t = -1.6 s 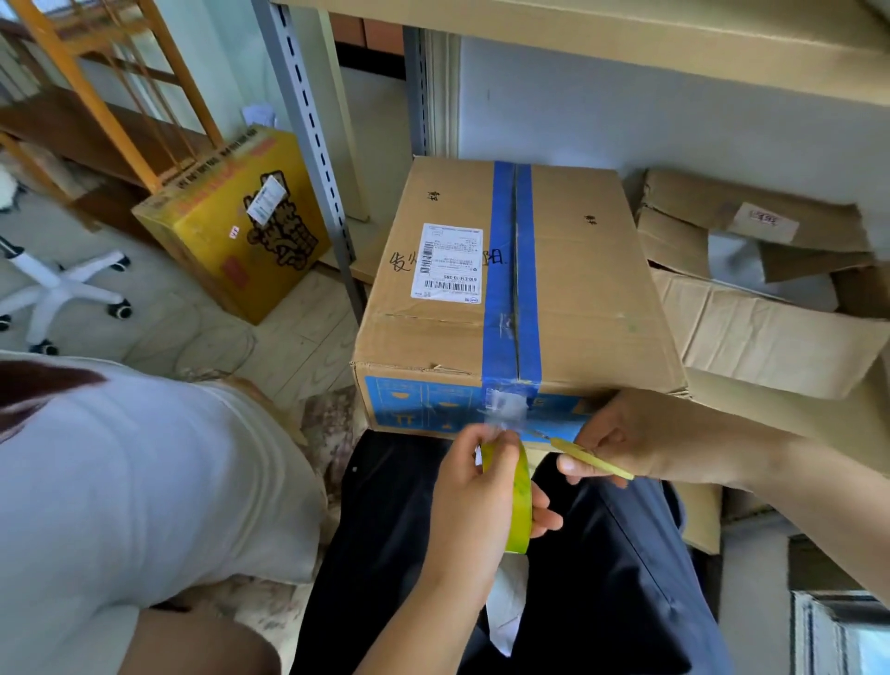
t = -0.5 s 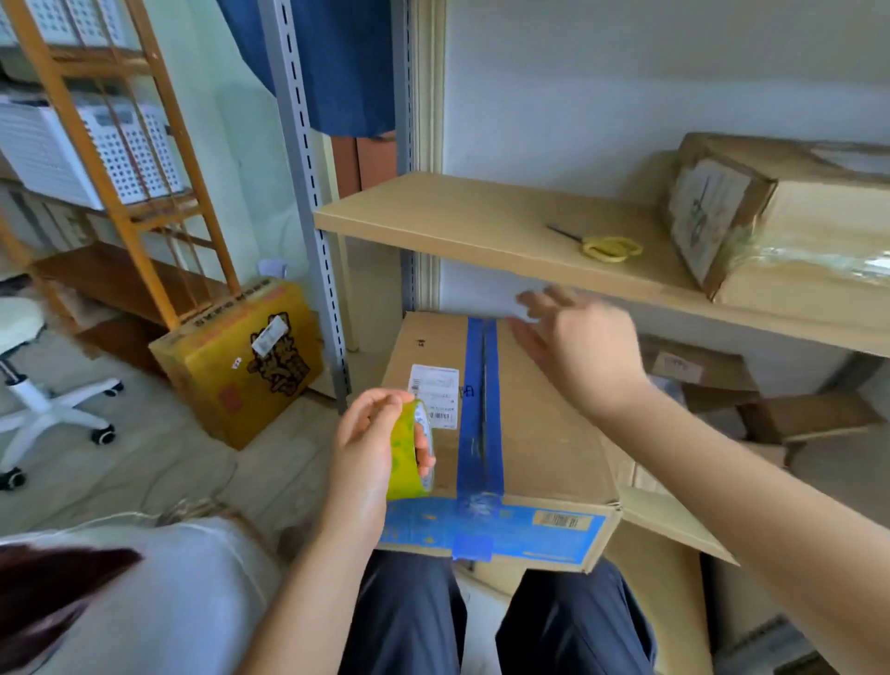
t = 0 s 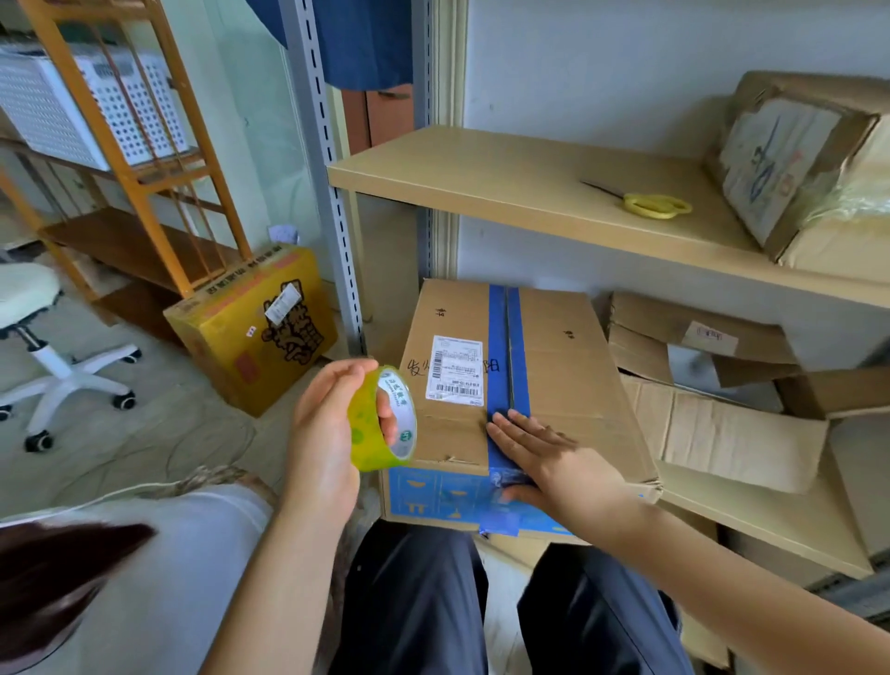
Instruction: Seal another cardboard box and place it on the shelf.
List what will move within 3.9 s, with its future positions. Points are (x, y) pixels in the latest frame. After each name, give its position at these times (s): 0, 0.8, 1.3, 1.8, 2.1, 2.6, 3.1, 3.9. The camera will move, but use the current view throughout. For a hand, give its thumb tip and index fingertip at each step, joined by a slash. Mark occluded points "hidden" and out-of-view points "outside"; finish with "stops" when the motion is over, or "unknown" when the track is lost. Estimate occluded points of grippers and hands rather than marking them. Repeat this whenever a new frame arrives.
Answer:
cardboard box with blue tape: (515, 401) (515, 401) (515, 401) (515, 401) (515, 401) (515, 401) (515, 401) (549, 375)
yellow-green roll of clear tape: (382, 419) (391, 363) (364, 369) (303, 371) (289, 391) (330, 404) (365, 417) (422, 435)
left hand: (365, 368)/(380, 371) (406, 340)/(437, 346) (428, 353)/(418, 310) (343, 344)/(288, 342) (341, 373)/(280, 365) (374, 390)/(317, 381) (389, 403)/(367, 427) (448, 398)/(437, 430)
right hand: (497, 490)/(494, 431) (439, 321)/(447, 334) (472, 339)/(468, 350) (554, 382)/(554, 388) (630, 407)/(631, 412) (668, 434)/(671, 441) (640, 467)/(636, 473) (450, 441)/(459, 402)

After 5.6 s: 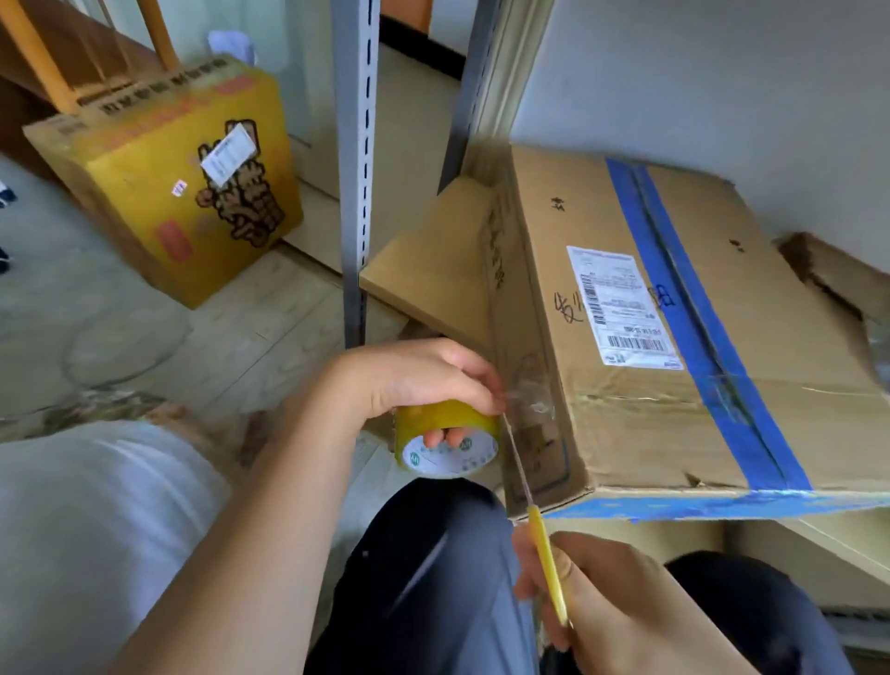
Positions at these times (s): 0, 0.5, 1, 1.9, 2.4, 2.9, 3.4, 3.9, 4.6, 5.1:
cardboard box with blue tape: (674, 334) (674, 334) (674, 334) (674, 334) (674, 334) (674, 334) (674, 334) (674, 334) (664, 353) (615, 319)
yellow-green roll of clear tape: (446, 437) (438, 441) (435, 436) (407, 418) (430, 464) (558, 428) (755, 187) (752, 82) (736, 71) (736, 71)
yellow-handled scissors: hidden (490, 470) (481, 473) (722, 358) (730, 362) (730, 362) (730, 362) (730, 362) (760, 367) (828, 518)
left hand: (497, 407)/(497, 413) (481, 404)/(488, 412) (477, 405)/(468, 417) (424, 339)/(423, 353) (432, 394)/(446, 395) (559, 342)/(606, 351) outside outside (578, 324)/(516, 326) (542, 266)/(471, 264)

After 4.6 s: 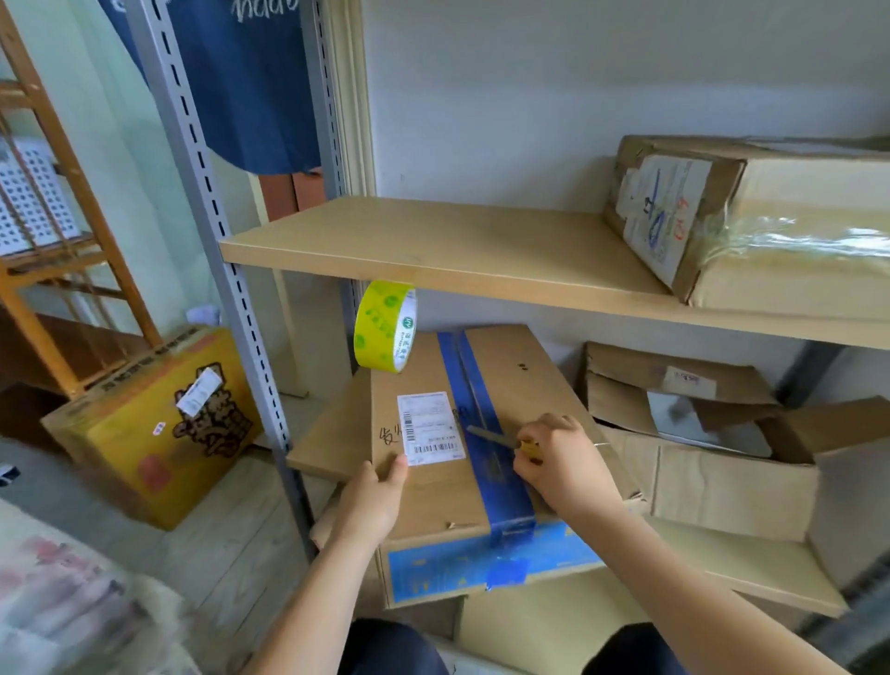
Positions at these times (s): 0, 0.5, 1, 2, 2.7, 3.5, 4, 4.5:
cardboard box with blue tape: (489, 452) (459, 438) (468, 441) (474, 447) (473, 452) (466, 445) stops
yellow-green roll of clear tape: (385, 326) (385, 326) (385, 326) (385, 326) (385, 326) (382, 334) (363, 292) (304, 457)
yellow-handled scissors: (517, 445) (658, 545) hidden hidden (674, 538) stops
left hand: (403, 450)/(381, 463) (381, 420)/(353, 428) (393, 434)/(370, 455) (405, 430)/(367, 435) (397, 550)/(383, 530) (392, 280)/(396, 289) (384, 196)/(383, 256) (350, 431)/(304, 445)
right hand: (522, 452)/(523, 450) (666, 562)/(662, 546) (622, 459)/(619, 501) (518, 425)/(539, 432) (559, 540)/(574, 505) (392, 243)/(396, 298) (399, 222)/(404, 241) (630, 410)/(614, 420)

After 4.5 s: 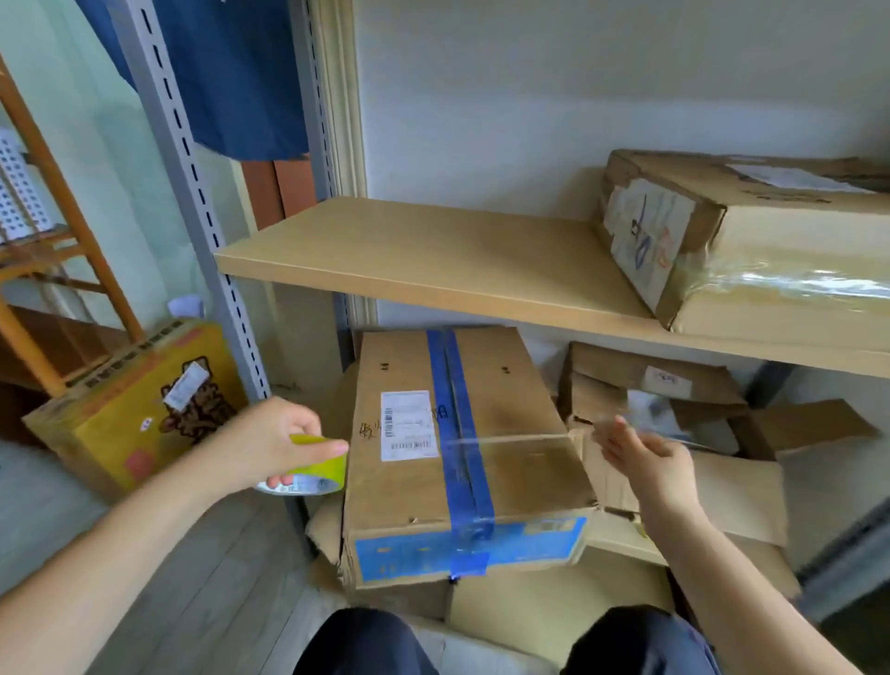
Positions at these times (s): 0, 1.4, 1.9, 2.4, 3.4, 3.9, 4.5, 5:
cardboard box with blue tape: (462, 448) (436, 444) (426, 447) (393, 456) (425, 469) (499, 473) (493, 452) (464, 460)
yellow-green roll of clear tape: (306, 466) (315, 556) (326, 516) (368, 528) (388, 479) (402, 445) (394, 463) (422, 416)
left hand: (352, 444)/(309, 458) (343, 518)/(327, 538) (315, 523)/(310, 498) (340, 551)/(350, 516) (349, 415)/(358, 368) (377, 453)/(380, 421) (360, 462)/(373, 464) (397, 405)/(400, 384)
right hand: (613, 419)/(597, 428) (318, 579)/(340, 512) (341, 515)/(359, 443) (338, 515)/(357, 443) (490, 412)/(457, 375) (431, 449)/(438, 357) (477, 395)/(533, 346) (541, 402)/(548, 423)

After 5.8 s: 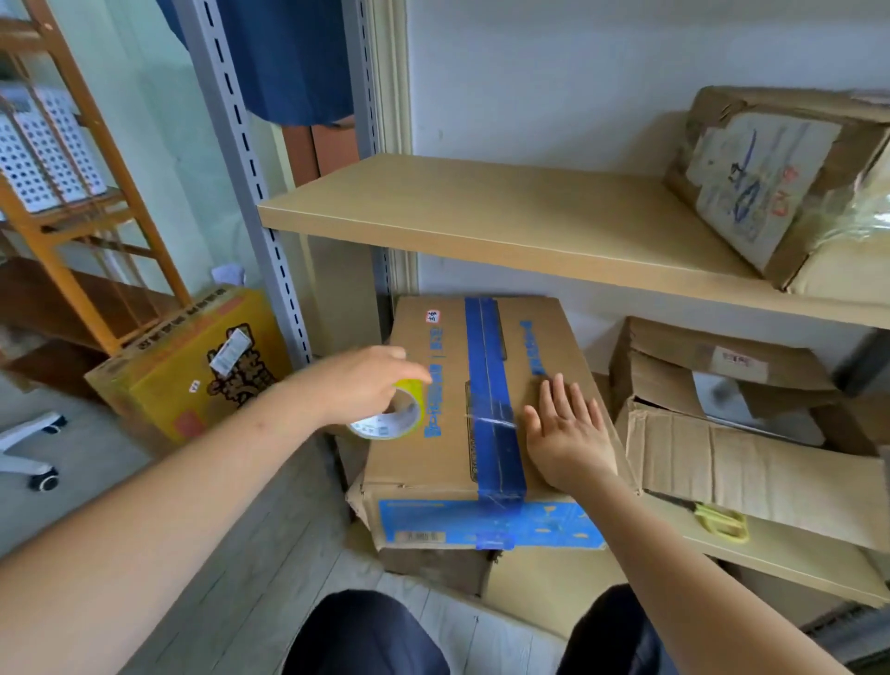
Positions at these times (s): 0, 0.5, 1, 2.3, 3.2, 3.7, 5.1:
cardboard box with blue tape: (489, 418) (493, 419) (492, 410) (529, 422) (545, 418) (565, 419) (485, 411)
yellow-green roll of clear tape: (389, 408) (349, 474) (342, 459) (429, 283) (453, 429) (458, 405) (327, 480)
left hand: (385, 373)/(434, 374) (338, 449)/(354, 444) (343, 466)/(342, 472) (386, 261)/(389, 261) (440, 431)/(437, 426) (449, 407)/(473, 404) (338, 460)/(336, 451)
right hand: (531, 406)/(548, 378) (490, 405)/(536, 377) (361, 426)/(416, 362) (558, 305)/(577, 285) (502, 344)/(568, 282) (540, 347)/(579, 319) (563, 388)/(583, 366)

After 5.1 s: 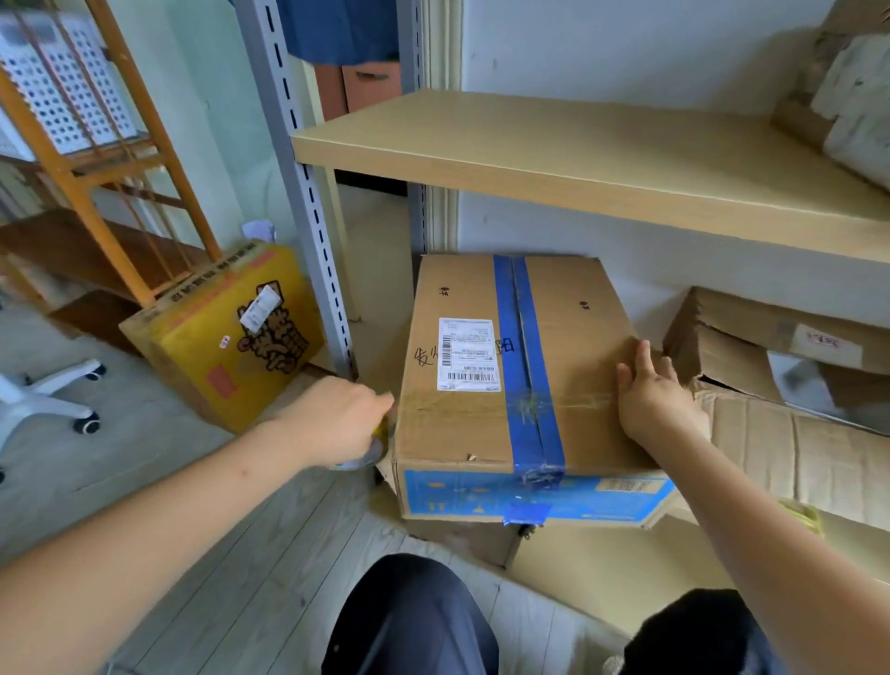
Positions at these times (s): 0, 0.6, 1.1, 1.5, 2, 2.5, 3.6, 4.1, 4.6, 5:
yellow-green roll of clear tape: (362, 445) (374, 447) (385, 448) (385, 448) (385, 448) (367, 451) (344, 461) (300, 426) (555, 95) (664, 141)
yellow-handled scissors: (802, 516) (802, 516) (763, 508) (774, 512) (758, 585) (416, 333) (377, 459) (377, 462) (715, 136) hidden
left hand: (372, 425)/(371, 415) (392, 460)/(395, 446) (405, 434)/(405, 326) (625, 413)/(618, 378) (403, 369)/(402, 362) (399, 423)/(398, 430) (384, 426)/(389, 437) (347, 384)/(348, 398) (611, 72)/(620, 69) (679, 139)/(710, 99)
right hand: (624, 361)/(647, 338) (397, 403)/(420, 350) (776, 490)/(765, 508) (798, 523)/(782, 517) (742, 599)/(771, 626) (410, 336)/(409, 373) (370, 444)/(369, 500) (368, 464)/(361, 492) (745, 145)/(776, 148) (680, 64)/(691, 70)

